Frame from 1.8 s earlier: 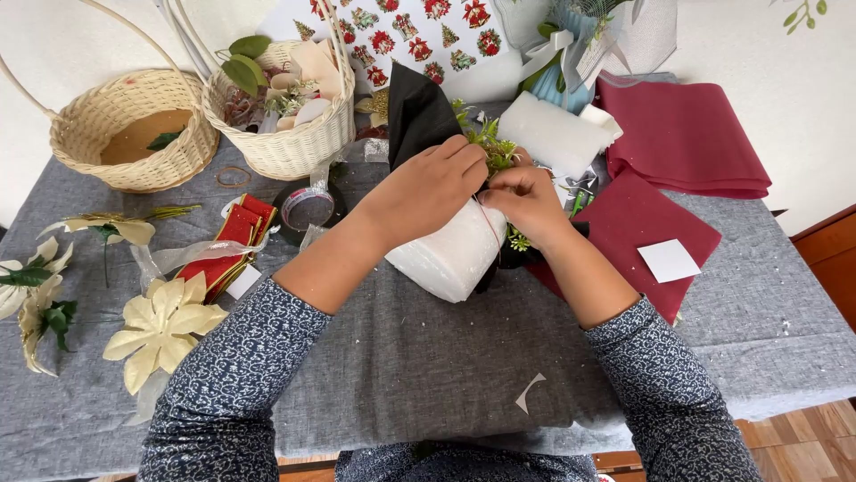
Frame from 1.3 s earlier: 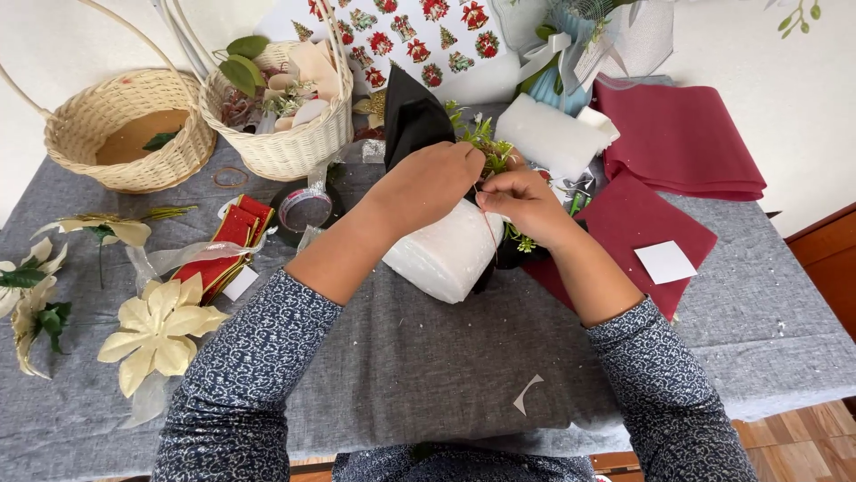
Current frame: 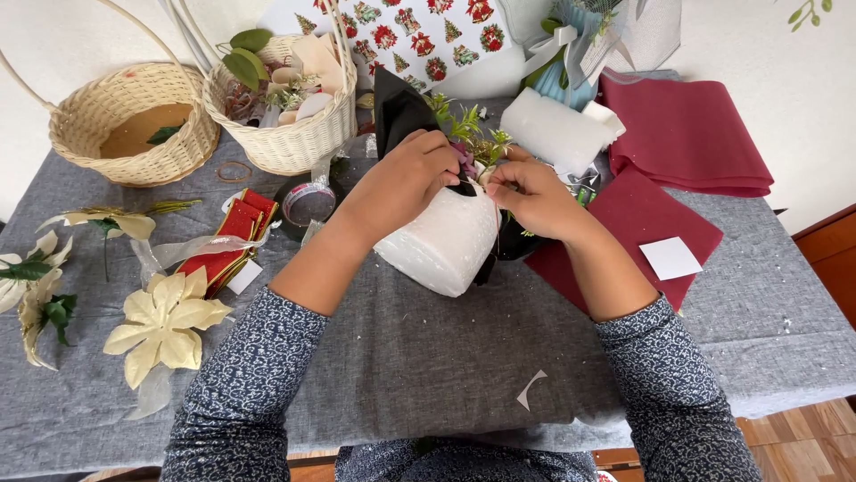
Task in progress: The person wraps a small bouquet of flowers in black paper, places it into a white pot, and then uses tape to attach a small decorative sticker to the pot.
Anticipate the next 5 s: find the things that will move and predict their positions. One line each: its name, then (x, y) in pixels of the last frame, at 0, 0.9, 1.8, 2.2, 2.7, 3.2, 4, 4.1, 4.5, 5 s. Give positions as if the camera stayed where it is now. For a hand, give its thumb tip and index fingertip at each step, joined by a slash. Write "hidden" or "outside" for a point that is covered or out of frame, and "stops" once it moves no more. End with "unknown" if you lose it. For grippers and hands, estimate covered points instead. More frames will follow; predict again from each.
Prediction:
flower bouquet in white pot with black paper: (452, 195) (468, 192) (483, 159) (488, 164) (496, 154) (483, 132) (459, 151) (465, 154) (457, 171) (462, 173)
left hand: (462, 179)/(454, 178) (471, 224)/(428, 158) (474, 241)/(413, 110) (447, 213)/(435, 146) (454, 186)/(421, 163) (440, 187)/(410, 150) (428, 217)/(415, 209) (425, 223)/(414, 220) (351, 174)/(338, 187) (459, 180)/(463, 149)
right hand: (493, 191)/(495, 196) (494, 188)/(517, 136) (515, 191)/(499, 156) (456, 235)/(486, 164) (499, 209)/(492, 191) (596, 110)/(557, 130) (448, 240)/(447, 195) (442, 227)/(445, 186) (447, 249)/(437, 226) (457, 251)/(450, 227)

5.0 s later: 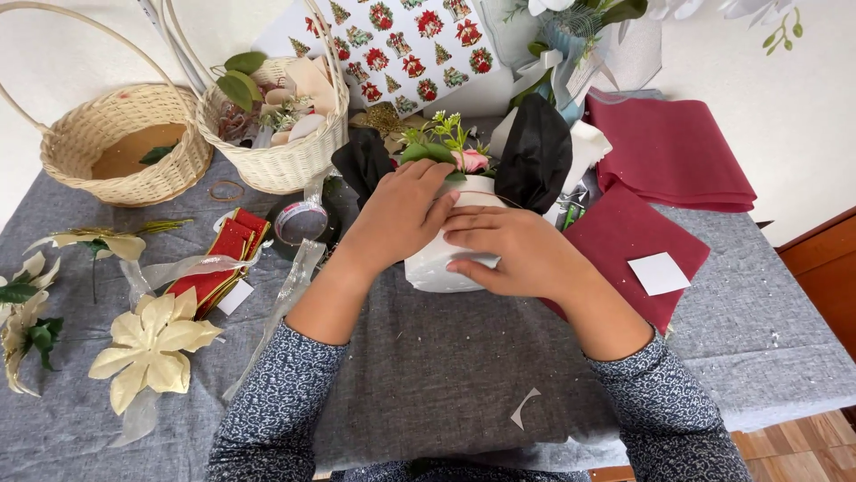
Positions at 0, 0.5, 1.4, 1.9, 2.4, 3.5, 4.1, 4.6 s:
flower bouquet in white pot with black paper: (452, 190) (465, 190) (470, 189) (467, 191) (451, 195) (471, 228) (469, 235) (463, 241)
left hand: (449, 197)/(453, 167) (458, 183)/(456, 141) (482, 283)/(474, 179) (500, 240)/(444, 179) (458, 244)/(411, 165) (462, 206)/(463, 206) (475, 236)/(474, 218) (473, 241)/(475, 227)
right hand: (448, 267)/(440, 243) (473, 224)/(516, 208) (486, 211)/(527, 179) (517, 200)/(560, 198) (500, 179)/(526, 193) (521, 240)/(527, 186) (518, 240)/(515, 194) (494, 235)/(509, 238)

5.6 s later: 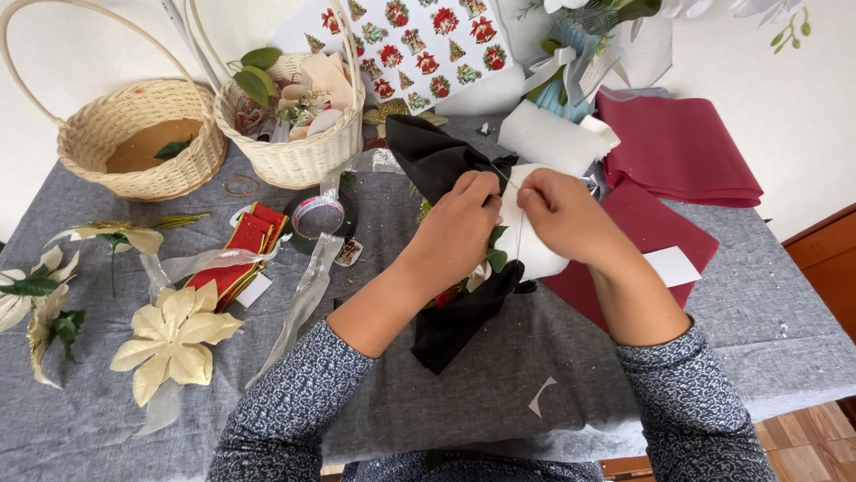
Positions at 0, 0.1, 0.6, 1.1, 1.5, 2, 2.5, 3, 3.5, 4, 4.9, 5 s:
flower bouquet in white pot with black paper: (490, 228) (489, 227) (487, 229) (488, 230) (487, 224) (497, 200) (553, 173) (464, 163) (466, 178) (463, 187) (463, 207) (463, 207)
left hand: (498, 217)/(491, 206) (496, 216)/(489, 207) (496, 227)/(495, 216) (487, 240)/(492, 216) (479, 197)/(472, 166) (436, 157)/(437, 157) (428, 181)/(461, 204) (363, 158)/(417, 152) (385, 114)/(400, 140) (433, 166)/(412, 156) (391, 128)/(383, 110) (388, 132)/(386, 133)
right hand: (528, 196)/(524, 203) (516, 200)/(511, 206) (502, 219)/(506, 228) (501, 224)/(510, 220) (500, 197)/(506, 143) (510, 171)/(523, 131) (585, 141)/(554, 157) (604, 140)/(519, 151) (561, 156)/(570, 148) (559, 146)/(546, 158) (537, 150)/(530, 156) (544, 148)/(537, 157)

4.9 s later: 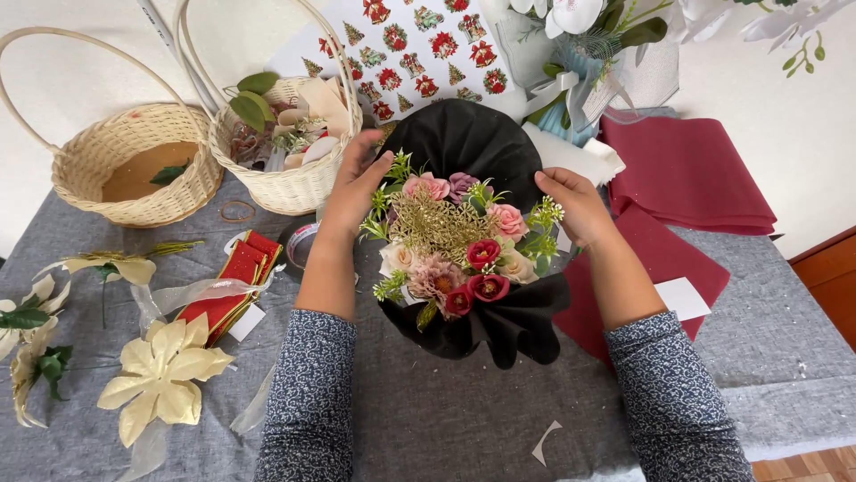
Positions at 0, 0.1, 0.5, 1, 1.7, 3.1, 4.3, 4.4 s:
flower bouquet in white pot with black paper: (461, 234) (462, 233) (464, 236) (459, 235) (459, 235) (487, 209) stops
left hand: (388, 152)/(380, 133) (384, 156)/(384, 156) (365, 149)/(389, 150) (326, 140)/(327, 128) (420, 188)/(413, 180) (379, 196)/(372, 206) (337, 168)/(326, 194) (365, 154)/(329, 216)
right hand: (539, 171)/(532, 177) (546, 169)/(539, 178) (554, 173)/(549, 182) (579, 158)/(567, 164) (568, 331)/(523, 228) (615, 163)/(622, 136) (669, 150)/(648, 144) (647, 157)/(630, 135)

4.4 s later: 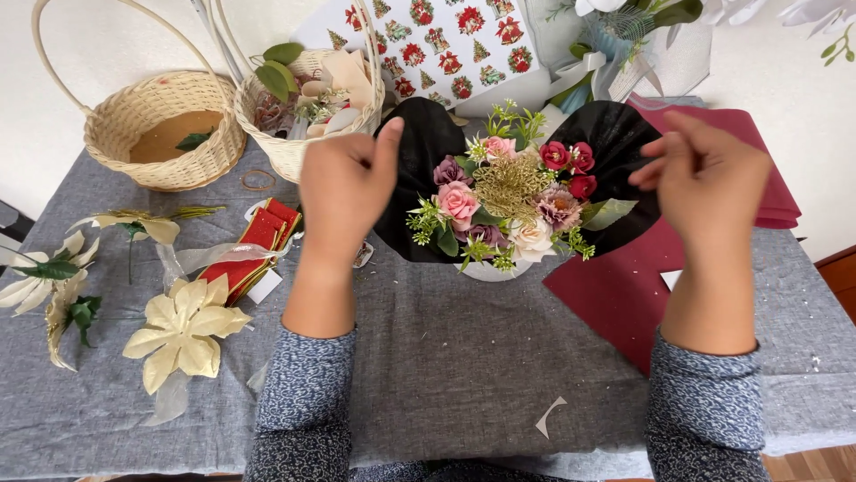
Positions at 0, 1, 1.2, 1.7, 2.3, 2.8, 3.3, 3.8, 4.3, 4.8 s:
small decorative sticker: (362, 254) (362, 254) (362, 254) (362, 254) (362, 254) (362, 254) (362, 254) (362, 254) (372, 256) (381, 258)
sheer silver ribbon strip: (290, 309) (290, 309) (290, 309) (290, 309) (290, 309) (290, 309) (290, 309) (290, 309) (350, 287) (304, 321)
left hand: (395, 125)/(357, 184) (593, 143)/(566, 61) (584, 179)/(584, 96) (587, 167)/(526, 73) (616, 221)/(613, 137) (616, 220)/(608, 109) (501, 227)/(525, 141) (355, 237)/(344, 218) (353, 236)/(348, 231) (347, 212)/(337, 213)
right hand: (678, 140)/(663, 118) (600, 79)/(513, 59) (637, 74)/(555, 45) (620, 121)/(596, 60) (554, 151)/(536, 102) (505, 174)/(487, 120) (457, 198)/(445, 131) (381, 287)/(385, 294) (385, 298)/(398, 289) (400, 258)/(410, 252)

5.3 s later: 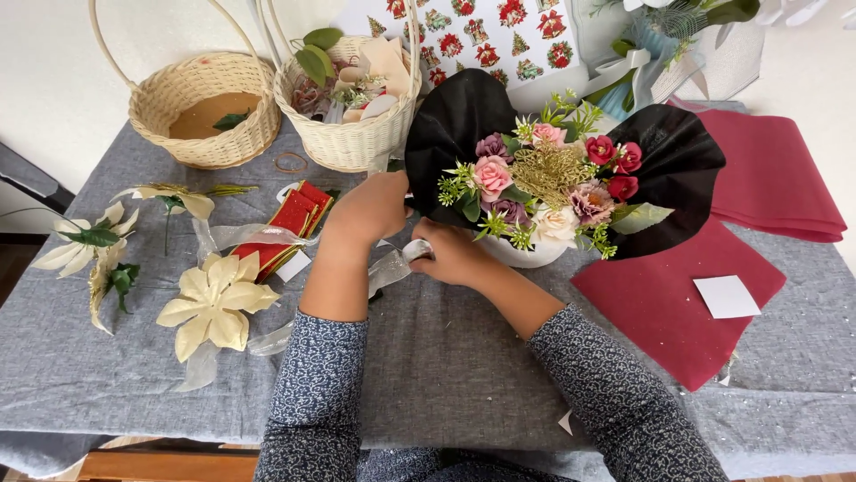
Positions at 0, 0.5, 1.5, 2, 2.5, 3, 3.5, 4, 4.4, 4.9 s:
flower bouquet in white pot with black paper: (554, 174) (554, 174) (554, 174) (554, 174) (554, 174) (554, 174) (554, 174) (566, 133) (504, 105) (748, 152)
black tape roll: (395, 204) (430, 212) (468, 242) (469, 235) (469, 231) (458, 229) stops
small decorative sticker: (419, 249) (454, 256) (529, 270) (519, 265) (526, 269) (532, 273) stops
left hand: (405, 206)/(398, 197) (432, 224)/(424, 188) (502, 274)/(483, 257) (471, 273)/(479, 259) (498, 256)/(483, 233) (493, 246)/(495, 209) (514, 246)/(501, 191) (564, 202)/(512, 166) (518, 197)/(467, 149) (687, 273)/(649, 191)
right hand: (413, 266)/(415, 243) (467, 203)/(472, 199) (527, 251)/(512, 258) (492, 270)/(510, 242) (497, 254)/(496, 229) (495, 249)/(484, 221) (556, 265)/(562, 257) (544, 220)/(585, 183) (510, 202)/(531, 170) (666, 216)/(678, 210)

